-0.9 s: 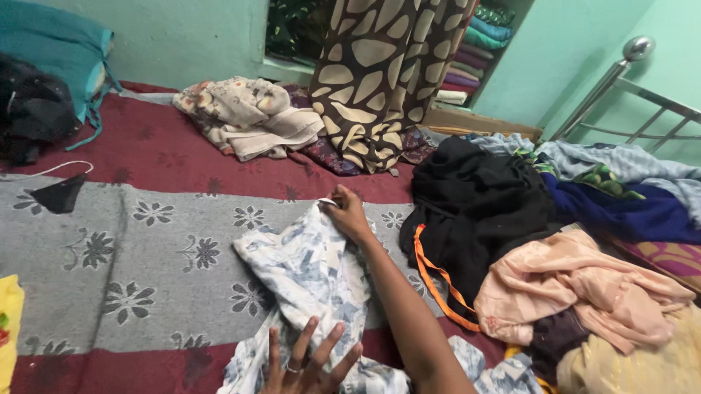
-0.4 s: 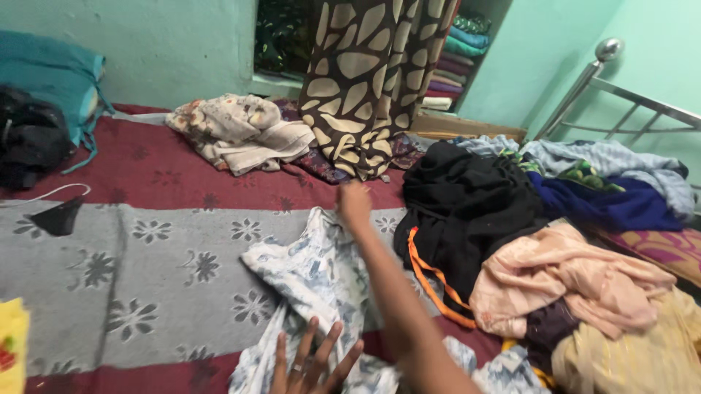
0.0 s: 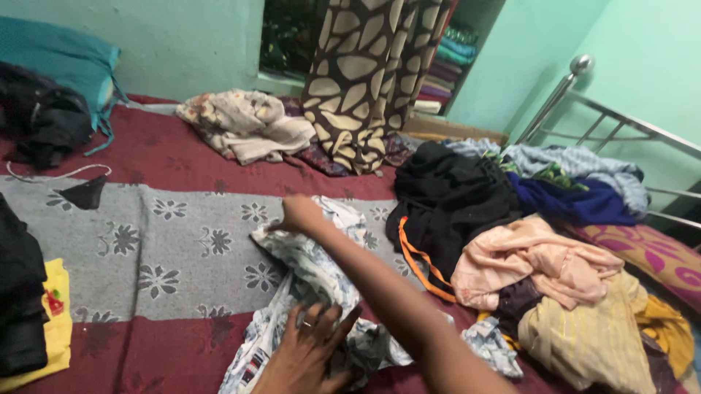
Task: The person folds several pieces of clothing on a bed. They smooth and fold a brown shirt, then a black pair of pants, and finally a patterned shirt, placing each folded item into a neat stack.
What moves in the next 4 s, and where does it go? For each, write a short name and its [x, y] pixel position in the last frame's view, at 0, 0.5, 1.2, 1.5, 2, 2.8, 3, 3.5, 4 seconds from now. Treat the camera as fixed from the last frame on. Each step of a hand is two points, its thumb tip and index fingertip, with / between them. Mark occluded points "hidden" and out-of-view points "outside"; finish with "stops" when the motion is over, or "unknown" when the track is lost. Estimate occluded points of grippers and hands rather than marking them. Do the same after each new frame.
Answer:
white and blue patterned pants: [315, 298] [324, 294] [329, 305] [332, 299] [328, 294] [331, 321] [336, 334] [355, 335] [345, 342]
left hand: [355, 378]/[352, 312] [354, 367]/[364, 311] [271, 318]/[277, 285] [333, 350]/[338, 304] [324, 356]/[332, 305] [311, 372]/[319, 324] [322, 362]/[322, 330] outside/[328, 348] outside/[336, 356]
right hand: [268, 233]/[292, 219] [365, 207]/[361, 202] [359, 219]/[363, 201] [311, 298]/[293, 270] [323, 217]/[324, 194] [415, 317]/[401, 301] [457, 360]/[436, 328] [496, 330]/[489, 329] outside/[512, 360]

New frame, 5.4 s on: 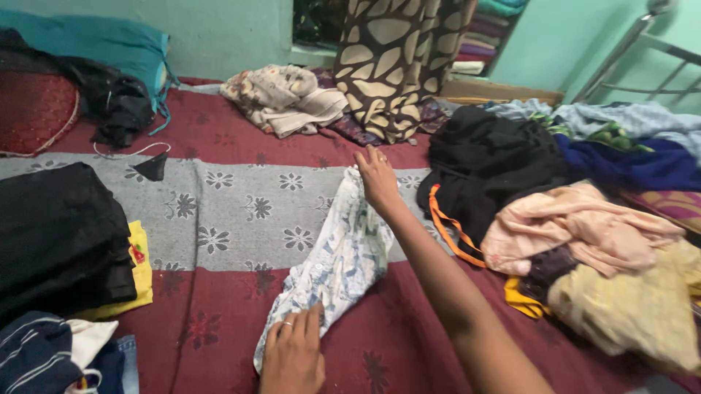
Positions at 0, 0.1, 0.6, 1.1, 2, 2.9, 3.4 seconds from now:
white and blue patterned pants: [332, 268] [336, 265] [376, 267] [380, 293] [381, 302] [369, 287] [374, 330]
left hand: [315, 355]/[317, 302] [311, 353]/[316, 303] [342, 350]/[350, 331] [394, 293]/[409, 274] [381, 302]/[384, 288] [394, 324]/[397, 297] [370, 303]/[385, 321]
right hand: [369, 173]/[358, 154] [376, 205]/[366, 178] [370, 334]/[351, 308] [377, 324]/[366, 309] [402, 336]/[391, 336] outside/[417, 362] outside/[424, 391]

